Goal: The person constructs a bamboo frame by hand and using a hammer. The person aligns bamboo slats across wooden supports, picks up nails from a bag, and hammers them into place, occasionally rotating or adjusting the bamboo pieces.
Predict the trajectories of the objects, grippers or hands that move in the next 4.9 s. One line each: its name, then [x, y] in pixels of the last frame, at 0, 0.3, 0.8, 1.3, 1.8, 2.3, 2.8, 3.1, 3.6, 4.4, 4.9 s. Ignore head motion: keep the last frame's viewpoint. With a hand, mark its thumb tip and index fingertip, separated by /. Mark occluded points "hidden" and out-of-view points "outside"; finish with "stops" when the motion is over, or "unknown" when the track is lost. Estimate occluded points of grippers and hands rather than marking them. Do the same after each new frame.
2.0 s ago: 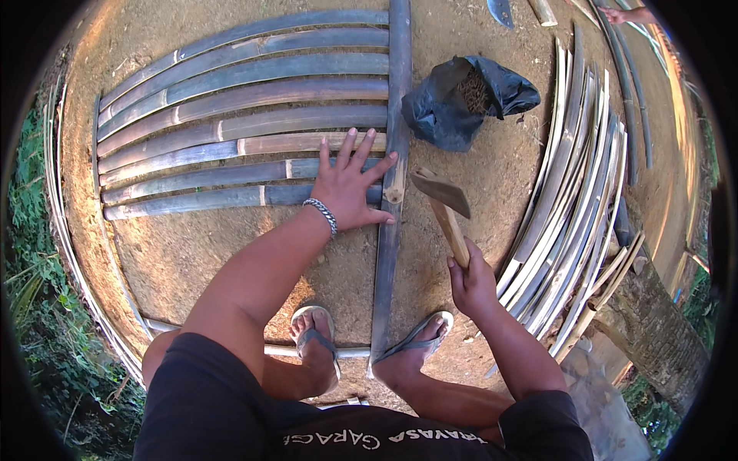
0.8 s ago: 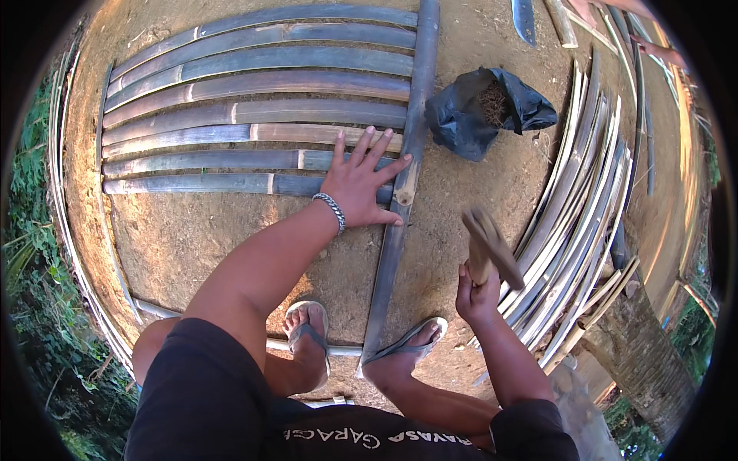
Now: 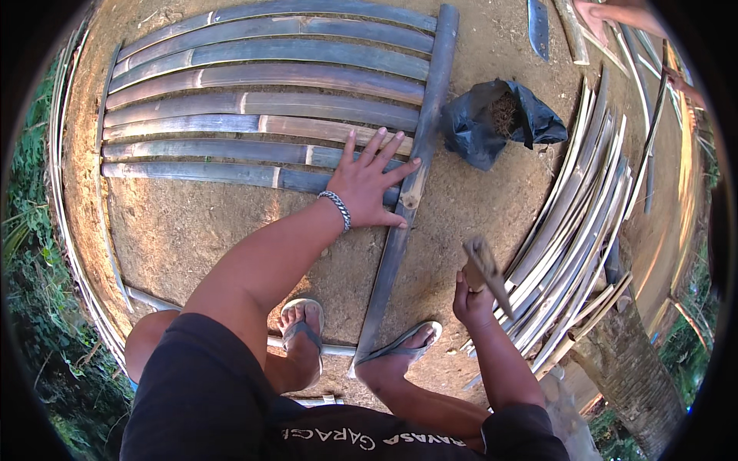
wooden-handled hammer: [481, 274] [468, 239] [481, 288] [433, 227] [447, 228] [455, 227] [474, 226] [487, 209] [484, 213] [483, 222] [483, 222]
right hand: [454, 276]/[460, 256] [459, 269]/[467, 247] [453, 273]/[458, 255] [445, 271]/[451, 252] [453, 267]/[460, 249] [457, 268]/[464, 248] [470, 269]/[484, 247] [478, 264]/[496, 239] [455, 260]/[479, 235] [496, 156]/[504, 146] [492, 125]/[493, 119]

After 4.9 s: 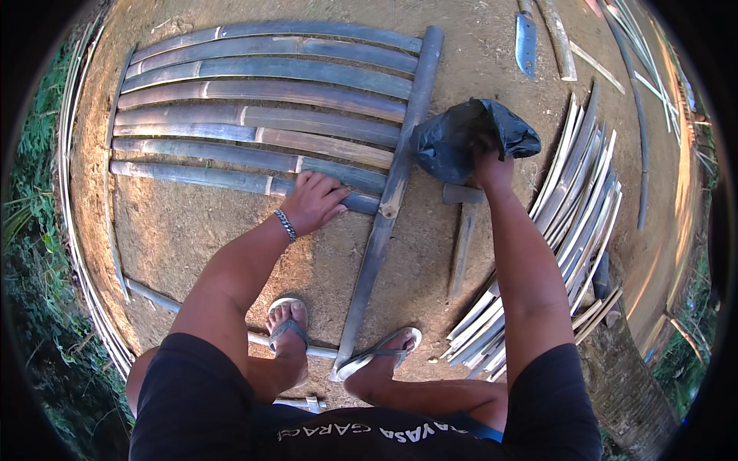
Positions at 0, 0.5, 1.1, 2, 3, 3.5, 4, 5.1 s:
long brownish bamboo slat: hidden hidden hidden [571, 388] [571, 388] [571, 388] [547, 385] hidden
left hand: [342, 210]/[347, 191] [331, 212]/[343, 191] [342, 207]/[360, 183] [332, 235]/[346, 161] [309, 257]/[341, 188] [349, 320]/[329, 264] [362, 319]/[346, 269] unknown
right hand: [475, 141]/[477, 135] [493, 139]/[497, 132] [471, 219]/[474, 227] [427, 251]/[430, 258] [489, 355]/[497, 350] [497, 340]/[507, 336] [487, 325]/[508, 322] [461, 328]/[483, 325]

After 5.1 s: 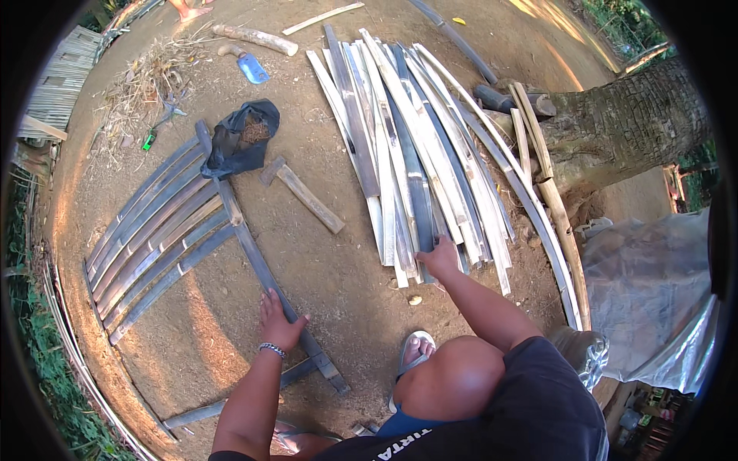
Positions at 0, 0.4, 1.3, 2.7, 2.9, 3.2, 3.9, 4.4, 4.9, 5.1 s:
wide dark bamboo slat: [417, 182] [414, 179] [400, 192] [350, 221] [357, 235] [368, 231] [243, 188] [160, 326] [182, 357] [192, 364]
narrow grey-green bamboo slat: hidden hidden [380, 196] [336, 200] [338, 217] [349, 212] [230, 194] [142, 309] [174, 346] [185, 352]
right hand: [415, 255]/[437, 235] [413, 256]/[431, 246] [394, 285]/[388, 281] [436, 244]/[445, 237] [399, 245]/[416, 227] [363, 243]/[351, 249] [278, 289]/[268, 252] [325, 281]/[327, 262] [357, 290]/[361, 275] [354, 289]/[357, 276]

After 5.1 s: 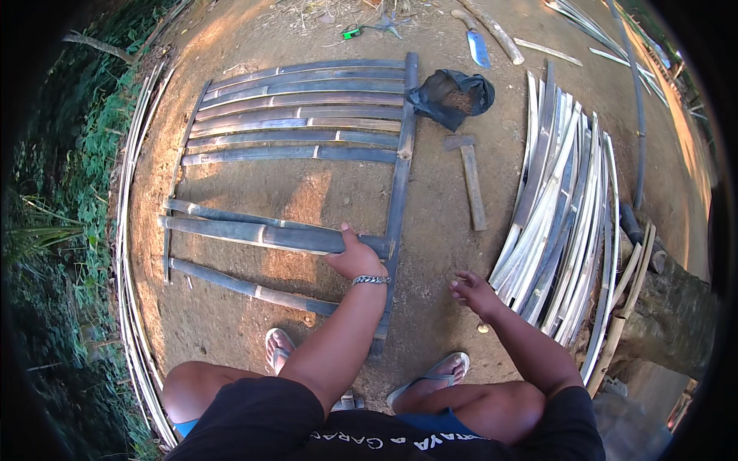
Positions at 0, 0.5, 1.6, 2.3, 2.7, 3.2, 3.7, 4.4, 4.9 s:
wide dark bamboo slat: [268, 235] [271, 251] [276, 259] [278, 260] [278, 260] [271, 260] [278, 265] stops
narrow grey-green bamboo slat: [265, 220] [272, 235] [280, 237] [283, 236] [288, 230] [279, 224] [261, 192] [273, 167] [284, 168]
left hand: [343, 225]/[338, 236] [372, 265]/[372, 269] [366, 278]/[373, 285] [347, 267]/[349, 274] [350, 268]/[354, 283] [377, 272]/[380, 288] [338, 233]/[330, 232] [329, 196]/[318, 173] [331, 180]/[336, 163]
right hand: [450, 283]/[454, 274] [393, 297]/[383, 252] [394, 282]/[405, 269] [397, 277]/[406, 263] [409, 267]/[419, 253] [398, 262]/[409, 247] [360, 216]/[368, 201] [358, 185]/[365, 170] [392, 218]/[418, 197]

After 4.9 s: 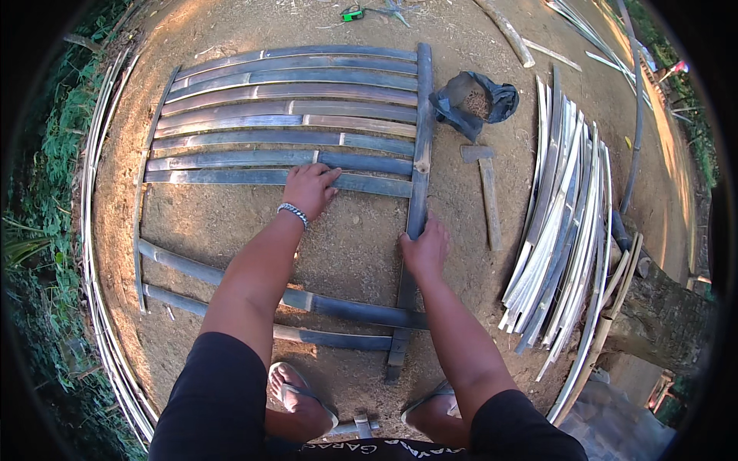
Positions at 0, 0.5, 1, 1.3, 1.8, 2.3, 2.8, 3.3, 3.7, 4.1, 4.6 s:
left hand: [332, 191]/[337, 170] [329, 188]/[335, 168] [340, 192]/[345, 173] [344, 193]/[347, 173] [344, 196]/[347, 175] [347, 198]/[351, 178] [344, 199]/[348, 177] [344, 199]/[349, 177] [346, 200]/[350, 179] [357, 194]/[355, 160] [361, 188]/[361, 159]
right hand: [404, 236]/[431, 212] [405, 234]/[429, 211] [403, 236]/[427, 212] [401, 237]/[426, 214] [405, 224]/[429, 204] [418, 218]/[422, 173] [407, 210]/[428, 187] [406, 208]/[425, 187] [408, 208]/[426, 188] [408, 208]/[426, 187] [450, 253]/[467, 228]

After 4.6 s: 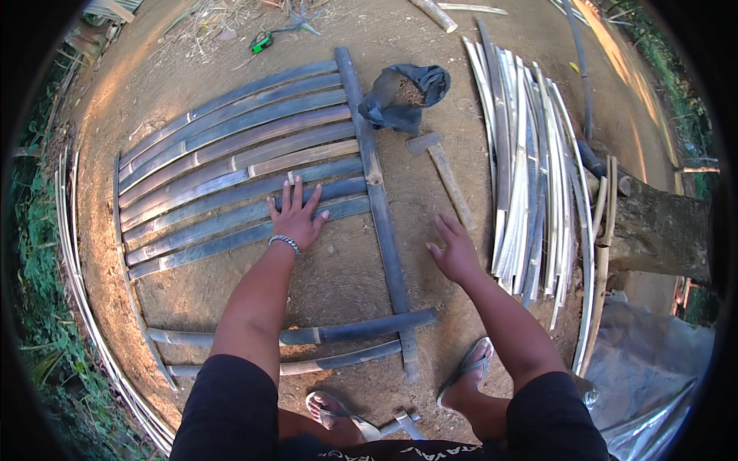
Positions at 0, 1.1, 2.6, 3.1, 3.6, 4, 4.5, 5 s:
small nail: hidden hidden [408, 176] [397, 235] [385, 201] [385, 199] [385, 197] hidden
left hand: [328, 215]/[319, 186] [325, 221]/[316, 194] [323, 218]/[313, 188] [392, 227]/[389, 223] [385, 226]/[384, 225] [389, 227]/[387, 228] [388, 227]/[386, 228] [376, 211]/[374, 211]
right hand: [431, 247]/[439, 218] [416, 105]/[418, 103] [409, 169]/[406, 165] [394, 229]/[392, 229] [390, 203]/[390, 199] [394, 199]/[389, 198] [393, 197]/[392, 194] [403, 191]/[401, 190]

